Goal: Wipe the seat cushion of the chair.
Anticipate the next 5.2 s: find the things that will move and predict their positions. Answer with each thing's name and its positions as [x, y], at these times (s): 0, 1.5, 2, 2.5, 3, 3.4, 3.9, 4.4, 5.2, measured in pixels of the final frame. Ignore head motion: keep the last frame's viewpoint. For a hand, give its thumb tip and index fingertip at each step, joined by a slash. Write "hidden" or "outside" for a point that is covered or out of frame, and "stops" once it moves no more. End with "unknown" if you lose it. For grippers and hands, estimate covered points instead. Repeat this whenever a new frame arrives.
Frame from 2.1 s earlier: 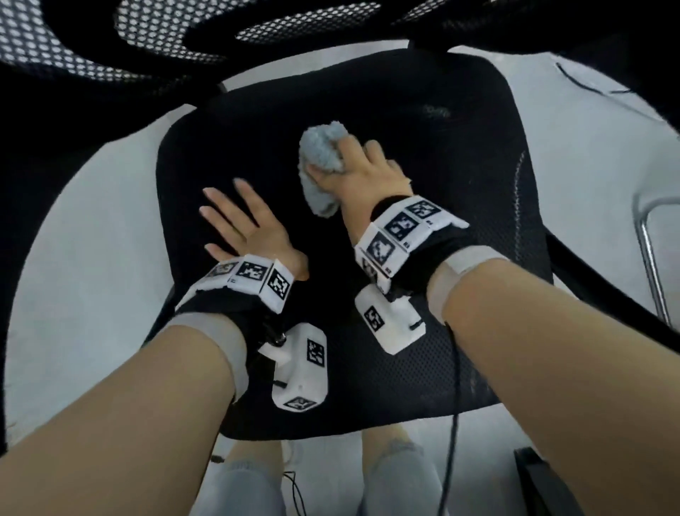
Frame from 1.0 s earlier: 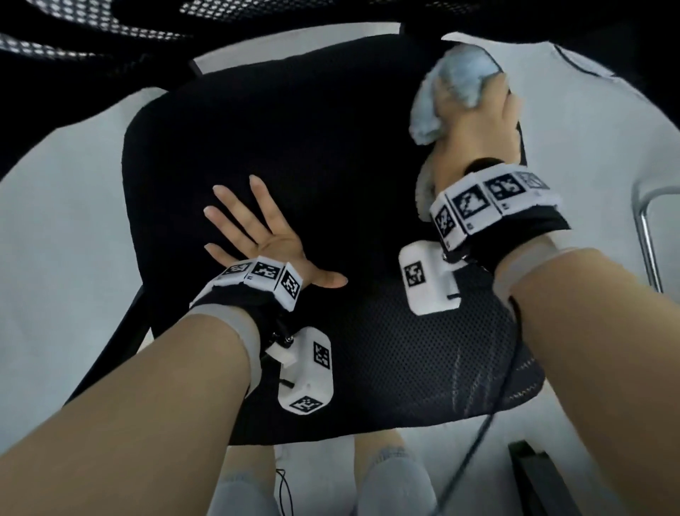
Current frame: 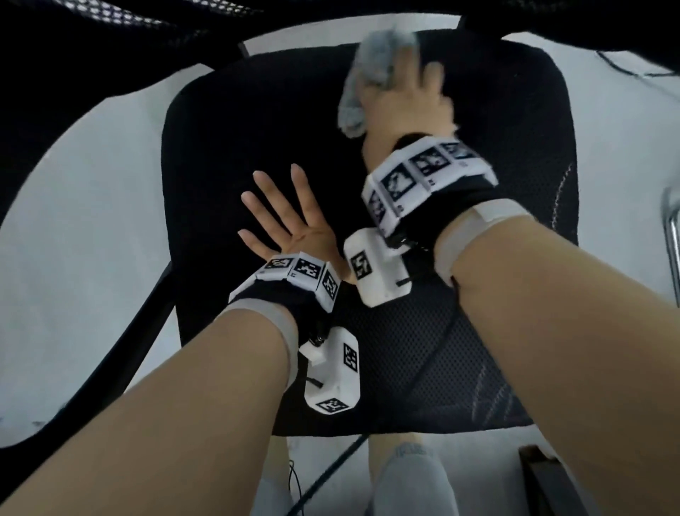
light blue fluffy cloth: [372, 77] [561, 223] [554, 241] [539, 240] [564, 153] [565, 211] [570, 175] [566, 200] [501, 391]
left hand: [340, 242]/[284, 171] [438, 304]/[364, 190] [433, 308]/[365, 191] [443, 299]/[363, 191] [459, 272]/[363, 188] [445, 306]/[372, 191] [439, 302]/[366, 190] [460, 301]/[366, 193] [379, 430]/[381, 324]
right hand: [377, 123]/[355, 78] [551, 251]/[573, 191] [541, 272]/[555, 209] [525, 284]/[533, 219] [567, 193]/[558, 141] [551, 250]/[565, 187] [565, 213]/[572, 154] [549, 245]/[564, 179] [498, 423]/[496, 367]

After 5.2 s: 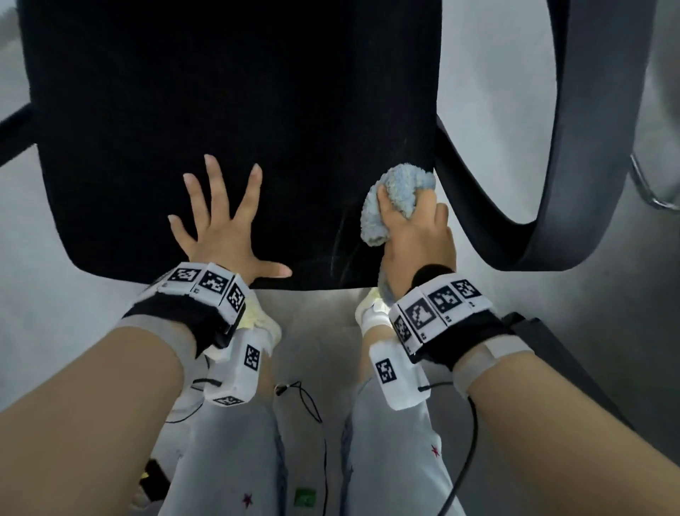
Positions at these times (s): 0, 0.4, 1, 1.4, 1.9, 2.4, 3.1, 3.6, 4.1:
light blue fluffy cloth: [393, 200] [418, 126] [407, 115] [413, 139] [432, 151] [470, 129] [327, 200] [411, 136] [401, 174]
left hand: [296, 272]/[260, 164] [333, 245]/[280, 150] [268, 255]/[240, 156] [270, 255]/[240, 153] [304, 249]/[252, 144] [294, 253]/[248, 145] [289, 254]/[245, 147] [323, 229]/[245, 140] [315, 223]/[238, 137]
right hand: [399, 231]/[383, 179] [430, 162]/[412, 105] [405, 158]/[402, 99] [426, 194]/[407, 140] [444, 204]/[422, 145] [466, 171]/[466, 114] [337, 229]/[327, 214] [413, 189]/[390, 140] [406, 208]/[388, 171]

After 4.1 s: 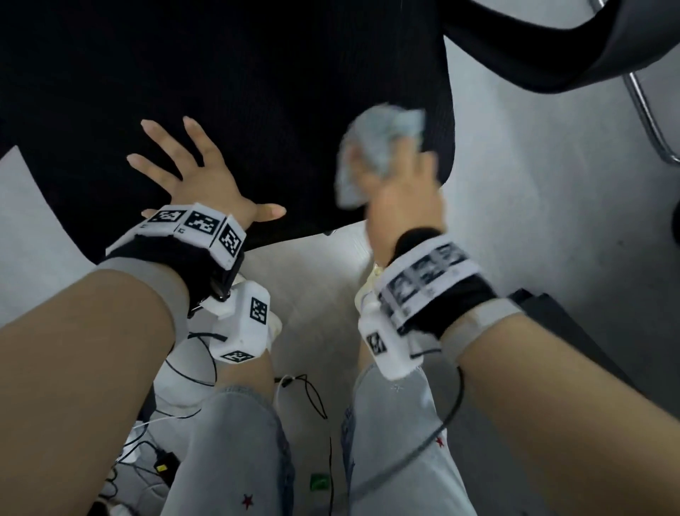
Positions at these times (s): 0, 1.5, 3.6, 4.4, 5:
light blue fluffy cloth: [374, 149] [370, 125] [407, 91] [399, 5] [405, 137]
left hand: [287, 210]/[192, 122] [324, 162]/[249, 167] [326, 158]/[212, 143] [323, 156]/[248, 162] [310, 167]/[215, 127]
right hand: [381, 186]/[361, 146] [375, 171]/[360, 159] [400, 131]/[406, 59] [409, 47]/outside [406, 192]/[385, 118]

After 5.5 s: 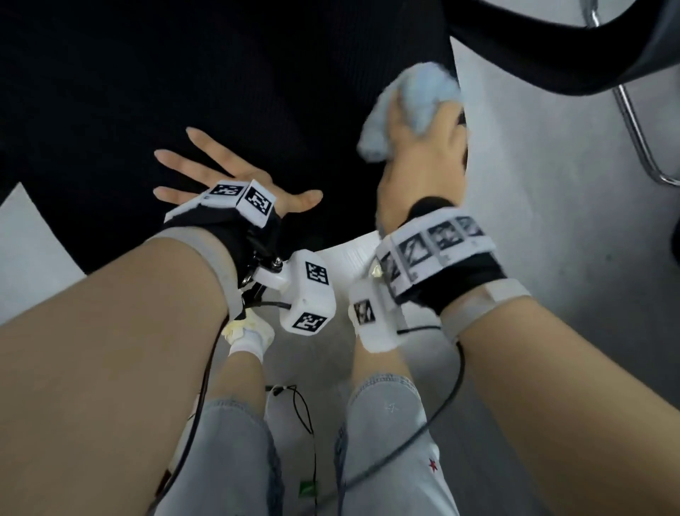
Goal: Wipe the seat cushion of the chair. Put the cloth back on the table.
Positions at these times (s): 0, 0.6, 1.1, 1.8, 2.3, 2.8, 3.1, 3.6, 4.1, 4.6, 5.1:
light blue fluffy cloth: [408, 109] [349, 164] [387, 110] [361, 100] [361, 33] outside outside [141, 50] [155, 120] outside outside
black mesh-back office chair: [223, 69] [224, 82] [224, 79] [224, 72] [223, 31] stops
left hand: [342, 185]/[265, 204] [146, 266]/[92, 266] [154, 263]/[126, 271] [154, 275]/[71, 242] [205, 191]/[68, 151] [175, 212]/[79, 148] [173, 211]/[83, 148] [165, 220]/[78, 158] [160, 227]/[79, 160] [109, 304]/[118, 243] [56, 334]/[72, 305]
right hand: [405, 165]/[400, 110] [343, 209]/[330, 143] [376, 163]/[375, 102] [360, 165]/[354, 108] [369, 109]/[348, 35] outside [190, 20]/outside [164, 87]/[131, 39] [178, 153]/[139, 107] [23, 148]/outside outside

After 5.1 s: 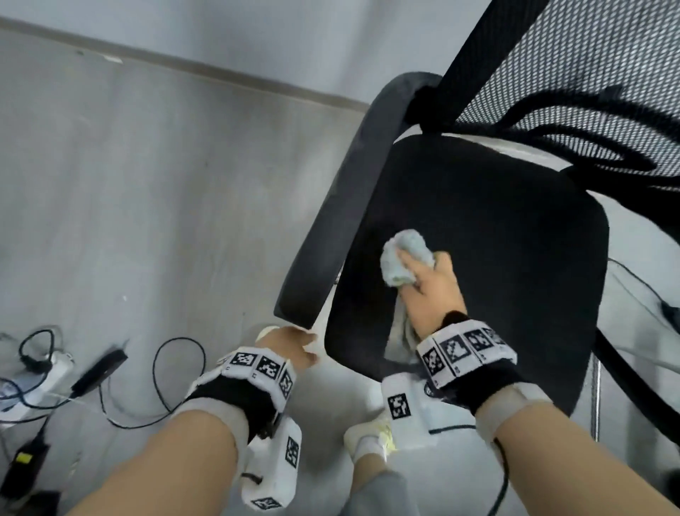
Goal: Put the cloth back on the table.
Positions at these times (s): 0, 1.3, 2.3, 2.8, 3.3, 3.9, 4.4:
light blue fluffy cloth: [405, 266] [377, 160] [349, 294] [499, 356] outside outside outside
black mesh-back office chair: [478, 261] [468, 281] [491, 265] [434, 294] [517, 337] [518, 330] [494, 319]
left hand: [315, 349]/[312, 328] [322, 326]/[331, 304] [288, 300]/[303, 286] [227, 289]/[218, 298] [609, 392]/[601, 381] [653, 444]/[638, 439] [643, 482]/[634, 451]
right hand: [402, 273]/[392, 241] [393, 117]/[403, 92] [353, 298]/[315, 258] [499, 355]/[484, 300] outside outside/[677, 258] outside

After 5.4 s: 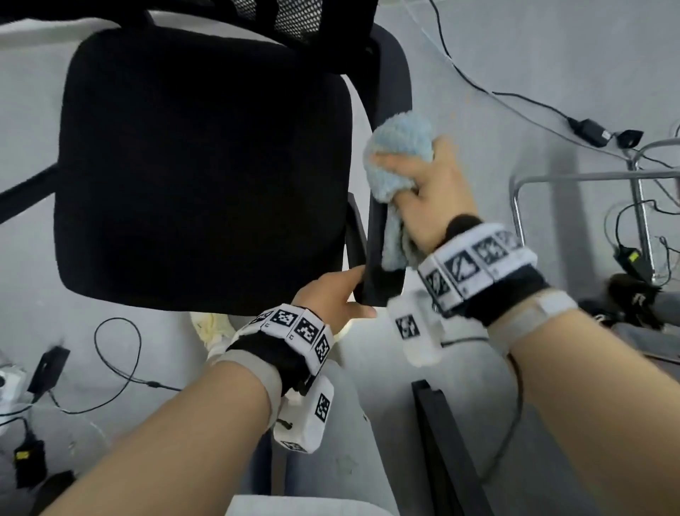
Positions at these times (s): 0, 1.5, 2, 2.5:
light blue fluffy cloth: [398, 165] outside outside outside
left hand: [375, 307]/[381, 278] outside outside outside
right hand: [396, 184]/[370, 153] outside outside outside

